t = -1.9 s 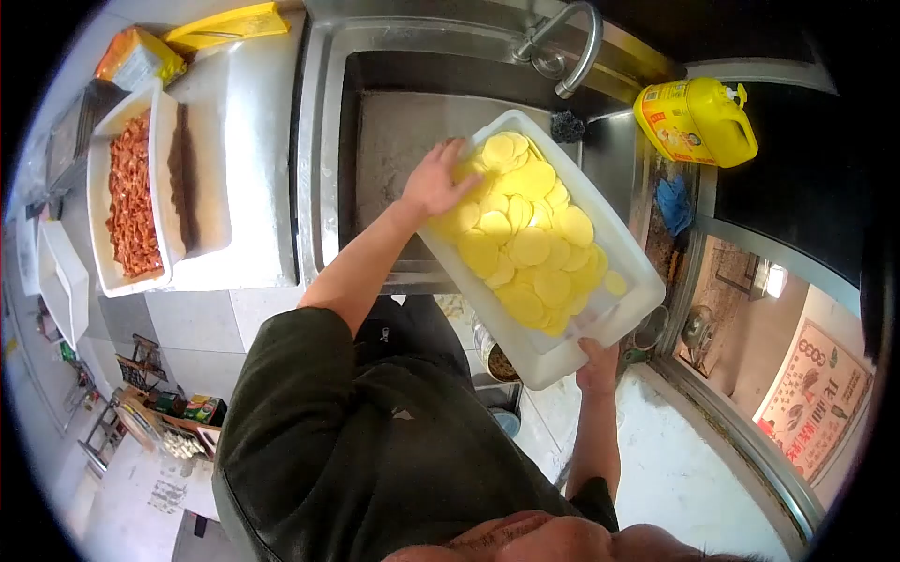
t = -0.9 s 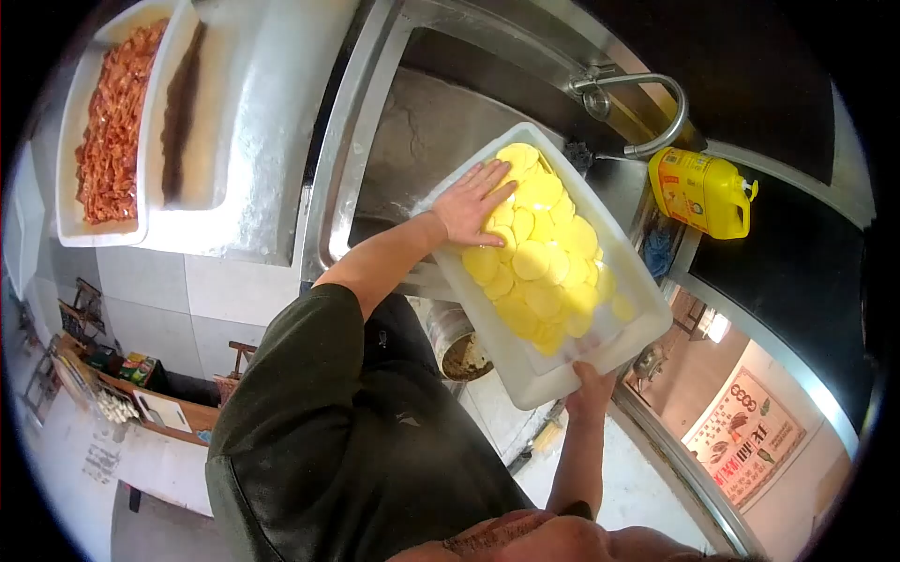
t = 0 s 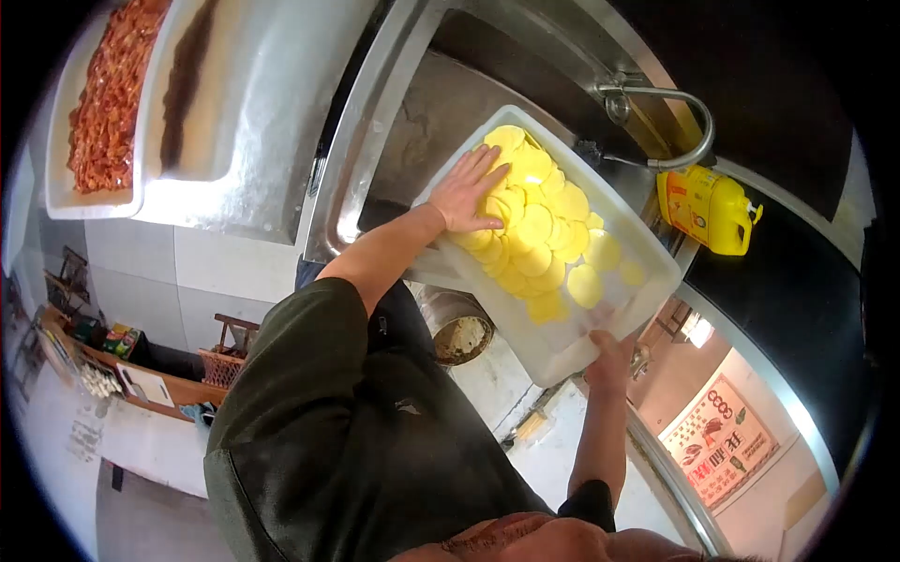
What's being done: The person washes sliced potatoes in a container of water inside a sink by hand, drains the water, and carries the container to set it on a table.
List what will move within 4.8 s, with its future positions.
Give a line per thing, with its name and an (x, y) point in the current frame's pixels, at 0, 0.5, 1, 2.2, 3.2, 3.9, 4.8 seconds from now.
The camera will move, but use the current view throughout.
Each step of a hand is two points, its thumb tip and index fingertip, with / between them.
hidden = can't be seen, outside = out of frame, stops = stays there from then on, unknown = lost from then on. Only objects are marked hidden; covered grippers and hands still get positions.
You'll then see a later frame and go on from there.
white plastic potato tub: (550, 246) (542, 246) (508, 259) (500, 266) (501, 268) (496, 263) (495, 260)
pile of yellow potato slices: (531, 230) (524, 223) (518, 244) (499, 226) (499, 227) (497, 221) (494, 234)
right hand: (594, 335)/(614, 295) (593, 339)/(616, 305) (537, 350)/(545, 322) (514, 338)/(513, 313) (513, 338)/(514, 314) (512, 337)/(514, 313) (517, 344)/(521, 318)

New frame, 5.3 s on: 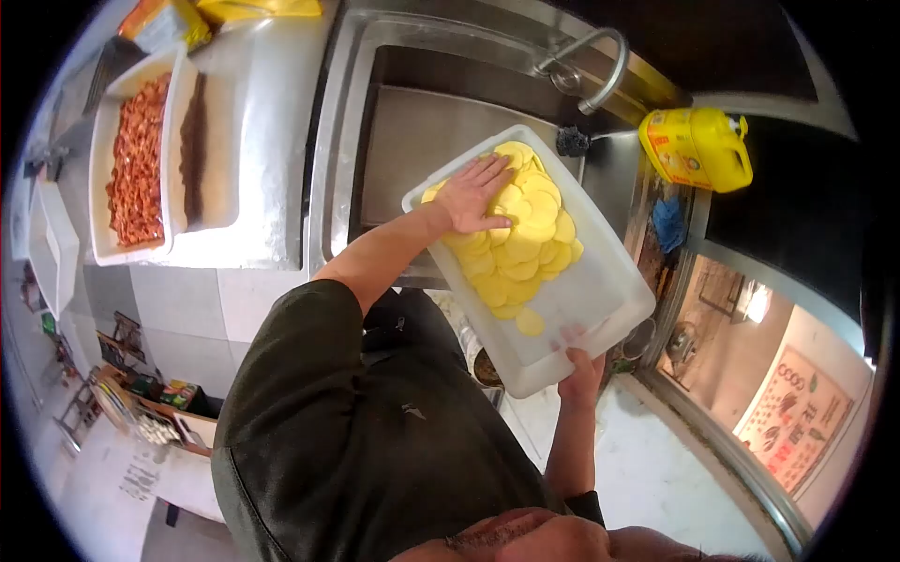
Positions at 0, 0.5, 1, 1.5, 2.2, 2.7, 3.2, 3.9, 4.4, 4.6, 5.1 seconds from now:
white plastic potato tub: (530, 259) (522, 244) (518, 235) (518, 234) (503, 205) (507, 198) (510, 196) (505, 199) (509, 199) (505, 192) (479, 177)
pile of yellow potato slices: (509, 229) (494, 218) (490, 210) hidden hidden (475, 184) (476, 182) (469, 185) (477, 187) (478, 183) (467, 170)
left hand: (507, 223)/(510, 166) (483, 217)/(484, 163) (479, 216)/(475, 164) unknown
right hand: (571, 353)/(593, 322) (576, 344)/(608, 301) (580, 325)/(614, 276) (582, 322)/(621, 268) (577, 290)/(617, 227) (585, 277)/(622, 217) (591, 270)/(624, 212) (591, 275)/(615, 213) (588, 268)/(614, 210) (579, 262)/(609, 197) (550, 243)/(592, 167)

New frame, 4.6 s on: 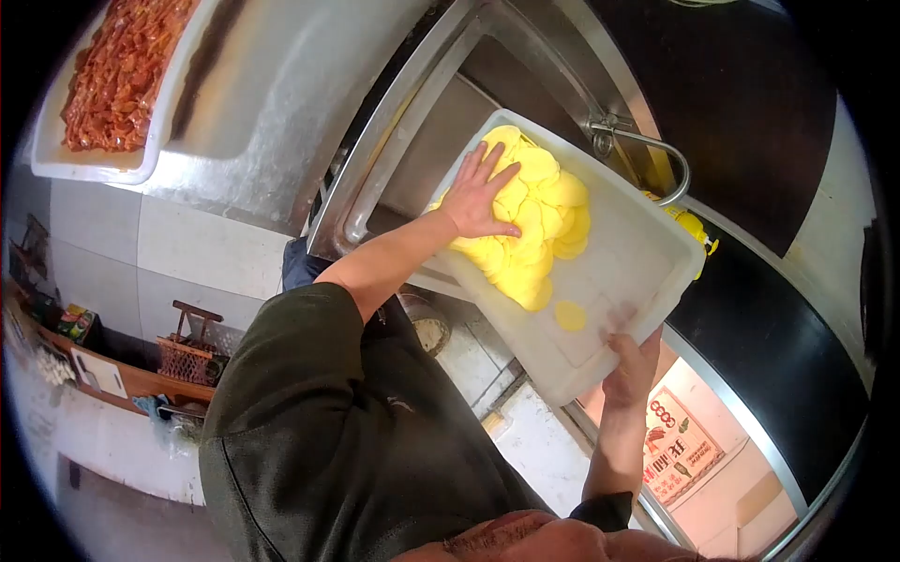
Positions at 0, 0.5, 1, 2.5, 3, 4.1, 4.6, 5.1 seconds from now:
right hand: (617, 338)/(639, 294) (620, 331)/(649, 281) stops

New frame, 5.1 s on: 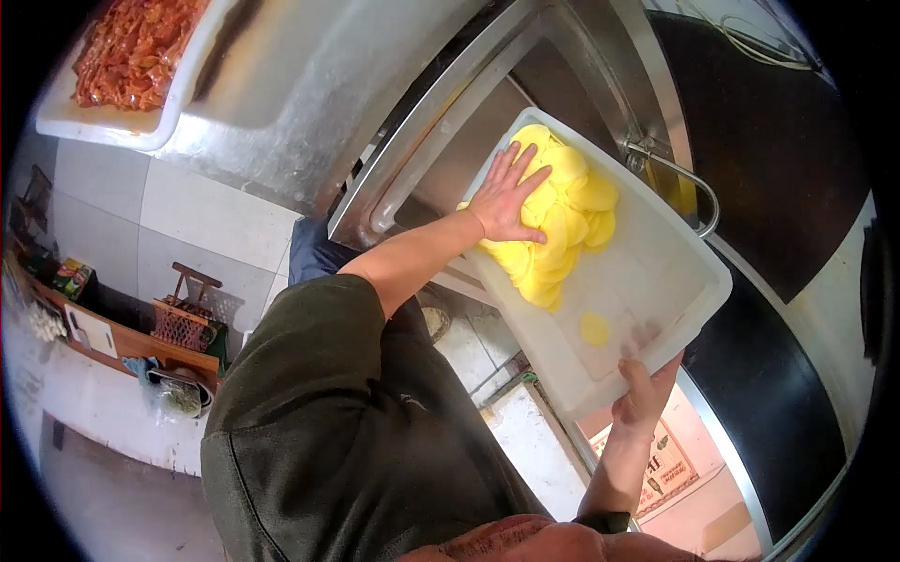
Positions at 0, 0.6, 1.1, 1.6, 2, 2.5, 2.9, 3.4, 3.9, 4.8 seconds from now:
white plastic potato tub: (595, 263) (599, 280) (533, 273) (503, 261) (520, 290) (326, 291) (110, 433) (57, 370) (70, 369) (99, 362)
pile of yellow potato slices: (547, 215) (555, 232) (519, 239) (497, 223) (512, 261) (316, 291) (112, 434) (60, 374) (70, 370) (100, 363)
left hand: (541, 238)/(548, 169) (549, 252)/(564, 187) (527, 269)/(560, 219) (555, 221)/(541, 201) (537, 254)/(513, 237) (188, 308)/(189, 288) (80, 431)/(83, 410) (102, 441)/(109, 438) (207, 373)/(212, 369) (129, 378)/(127, 374)
right hand: (628, 363)/(667, 316) (628, 378)/(664, 334) (571, 380)/(588, 349) (519, 360)/(527, 336) (523, 364)/(529, 341) (473, 303)/(458, 274) (193, 402)/(170, 339) (32, 346)/(32, 332) (47, 360)/(49, 349) (84, 355)/(83, 345)

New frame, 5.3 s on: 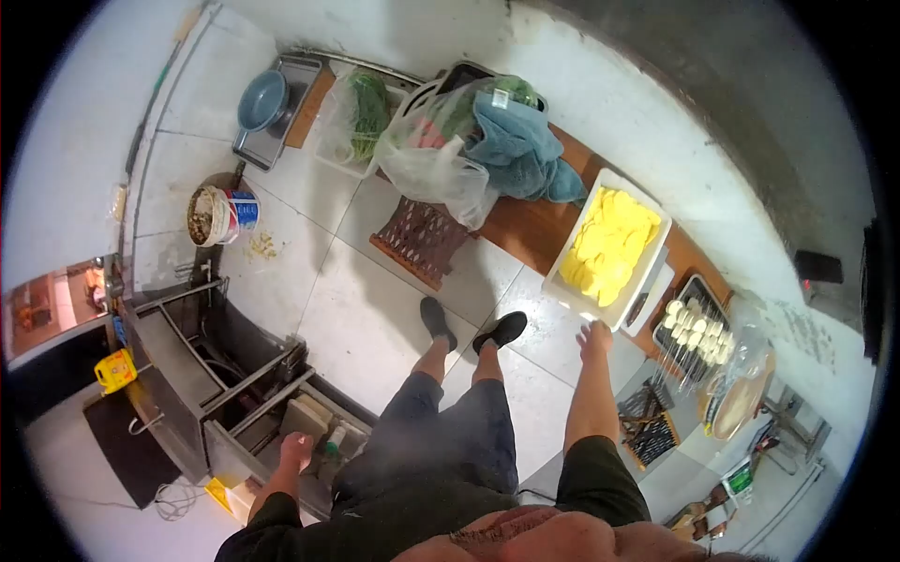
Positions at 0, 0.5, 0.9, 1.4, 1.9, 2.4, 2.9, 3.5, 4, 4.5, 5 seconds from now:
blue-green towel: (520, 150) (520, 150) (519, 144) (568, 181) (488, 314) (495, 317) (501, 342) (421, 264) (346, 258) (270, 237) (254, 254)
left hand: (311, 439)/(306, 442) (279, 414)/(277, 418) (292, 398)/(289, 400) (299, 384)/(300, 390) (286, 381)/(287, 384) (270, 391)/(272, 393) (268, 368)/(269, 368) (336, 305)/(335, 302) (333, 261)/(343, 253) (263, 273)/(260, 246) (188, 197)/(208, 187)
right hand: (596, 320)/(594, 319) (544, 235)/(554, 237) (523, 166)/(534, 174) (630, 196)/(620, 185) (466, 344)/(490, 336) (482, 336)/(488, 343) (484, 348)/(484, 363) (436, 267)/(421, 268) (330, 276)/(334, 251) (299, 222)/(297, 230) (232, 239)/(239, 242)

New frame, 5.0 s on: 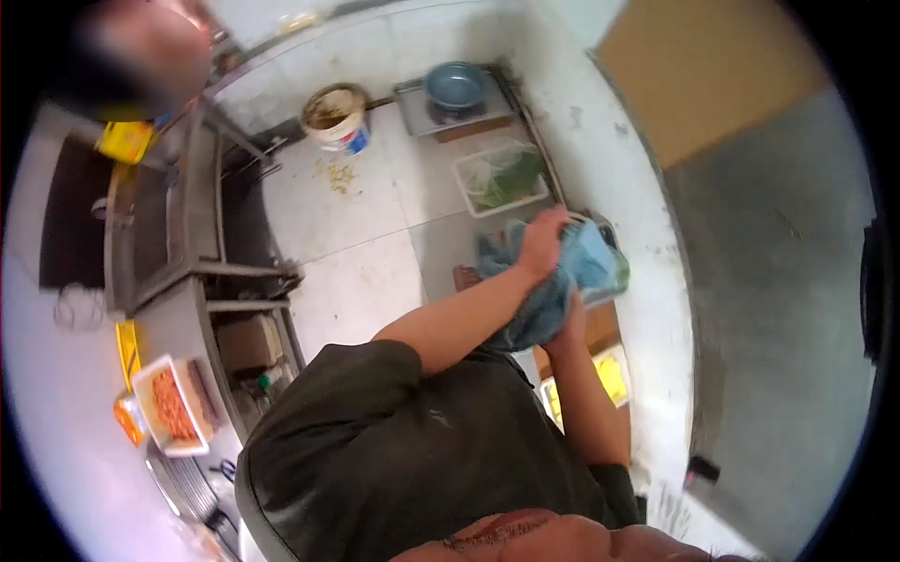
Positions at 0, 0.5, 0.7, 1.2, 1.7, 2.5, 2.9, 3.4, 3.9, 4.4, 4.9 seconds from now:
blue-green towel: (546, 281) (639, 256) (607, 265) (607, 265) (607, 265) (607, 265) (607, 265) (607, 265) (607, 265) (607, 265) hidden
white tub with metal skewers: hidden (281, 553) (281, 553) (281, 553) (281, 553) (281, 553) (281, 553) (284, 554) outside outside outside
left hand: (564, 221)/(565, 224) (411, 294)/(401, 290) (328, 396)/(325, 405) (317, 422)/(324, 429) (350, 485)/(359, 484) (458, 503)/(464, 496) (461, 542)/(461, 536) (435, 540)/(439, 532) (443, 513)/(449, 510) (504, 514)/(502, 508) (495, 519)/(494, 511)
right hand: (573, 280)/(545, 266) (645, 265)/(642, 258) (601, 309)/(603, 310) (466, 274)/(472, 274) (337, 254)/(344, 253) (253, 455)/(257, 452) (237, 520)/(237, 515) (248, 538)/(249, 534) (252, 550)/(254, 550) outside outside

